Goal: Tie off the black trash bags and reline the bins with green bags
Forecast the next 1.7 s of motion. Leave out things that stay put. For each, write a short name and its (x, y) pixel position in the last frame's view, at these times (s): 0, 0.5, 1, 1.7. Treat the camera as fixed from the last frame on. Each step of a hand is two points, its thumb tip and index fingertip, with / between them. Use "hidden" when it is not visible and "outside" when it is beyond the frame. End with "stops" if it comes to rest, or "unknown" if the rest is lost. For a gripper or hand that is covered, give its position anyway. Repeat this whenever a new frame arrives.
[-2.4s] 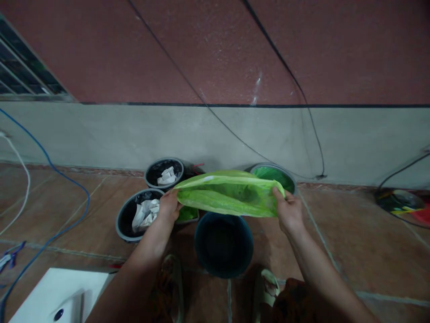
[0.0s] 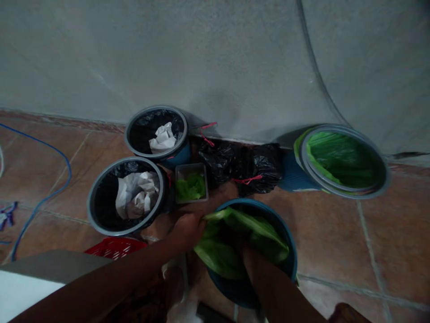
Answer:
left hand: (204, 224)/(207, 226) (212, 227)/(210, 222) (210, 223)/(208, 215) (197, 216)/(199, 209)

